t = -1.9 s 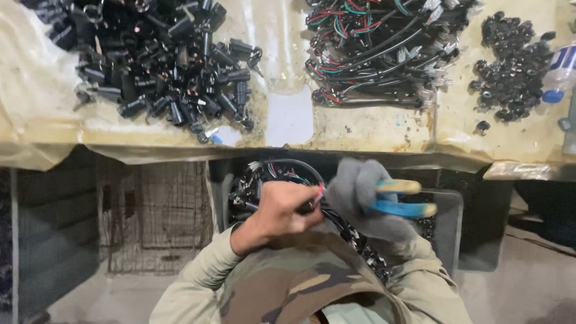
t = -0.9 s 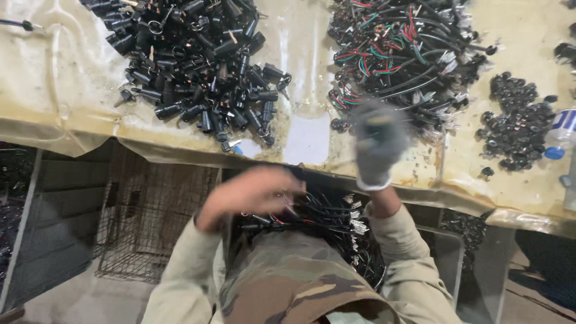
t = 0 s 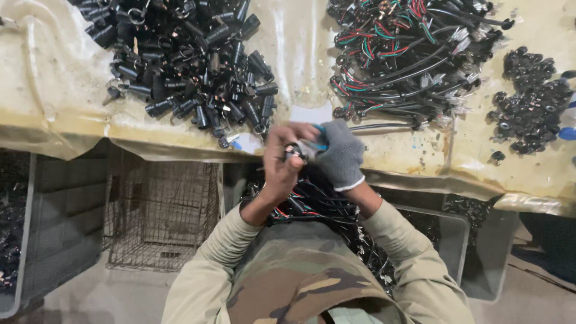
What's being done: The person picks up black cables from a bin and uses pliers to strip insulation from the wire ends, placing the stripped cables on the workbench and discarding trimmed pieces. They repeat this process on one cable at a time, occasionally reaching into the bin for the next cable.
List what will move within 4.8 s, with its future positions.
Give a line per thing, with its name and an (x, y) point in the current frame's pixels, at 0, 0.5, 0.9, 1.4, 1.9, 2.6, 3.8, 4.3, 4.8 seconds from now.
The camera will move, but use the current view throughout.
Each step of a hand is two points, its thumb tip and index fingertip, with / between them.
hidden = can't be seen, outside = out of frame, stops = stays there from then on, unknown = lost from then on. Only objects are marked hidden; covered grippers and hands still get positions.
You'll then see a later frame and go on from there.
blue and yellow handled pliers: (317, 140) (339, 207) (337, 211) (335, 206) (399, 231) (330, 84) (305, 149) (341, 148) (326, 192)
black cable with colored wires: (378, 127) (322, 143) (310, 152) (307, 159) (327, 173) (344, 225) hidden hidden hidden
black cable with colored wires: hidden hidden hidden hidden hidden hidden (364, 124) (345, 135) (322, 149)
black ignition lock barrel: (293, 153) (308, 203) (313, 218) (309, 223) (322, 231) (293, 210) hidden hidden hidden
black ignition lock barrel: (260, 65) (260, 65) (260, 65) (260, 65) (260, 65) (260, 65) (292, 157) (293, 184) (300, 195)
left hand: (301, 161)/(297, 143) (325, 216)/(323, 201) (324, 233)/(324, 218) (320, 232)/(312, 215) (335, 241)/(335, 220) (290, 240)/(311, 219) (299, 168)/(298, 149) (311, 189)/(306, 184) (314, 200)/(305, 189)
right hand: (310, 138)/(317, 130) (330, 218)/(326, 203) (332, 220)/(330, 211) (319, 220)/(321, 206) (386, 244)/(379, 246) (329, 87)/(335, 81) (306, 159)/(307, 140) (329, 153)/(333, 144) (317, 185)/(318, 182)

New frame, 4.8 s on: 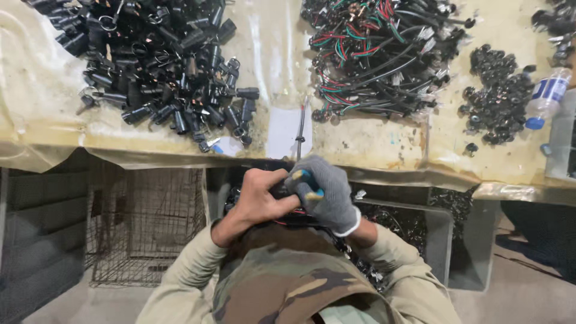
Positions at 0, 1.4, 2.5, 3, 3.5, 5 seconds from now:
blue and yellow handled pliers: (305, 184) (300, 131) (313, 194) (376, 211) (327, 78) (316, 184)
black cable with colored wires: hidden hidden (257, 167) (297, 182) (310, 241) hidden
black ignition lock barrel: (248, 93) (253, 93) (283, 202) (302, 229) (249, 243) hidden
black ignition lock barrel: (247, 110) (247, 110) (247, 110) (247, 110) (247, 110) (287, 195)
left hand: (296, 196)/(287, 185) (259, 102)/(252, 80) (294, 214)/(297, 203) (325, 235)/(319, 223) (267, 253)/(281, 245) (299, 207)/(306, 184)
right hand: (297, 179)/(297, 175) (294, 139)/(296, 129) (286, 205)/(287, 194) (359, 223)/(352, 232) (318, 88)/(329, 72) (293, 183)/(295, 176)

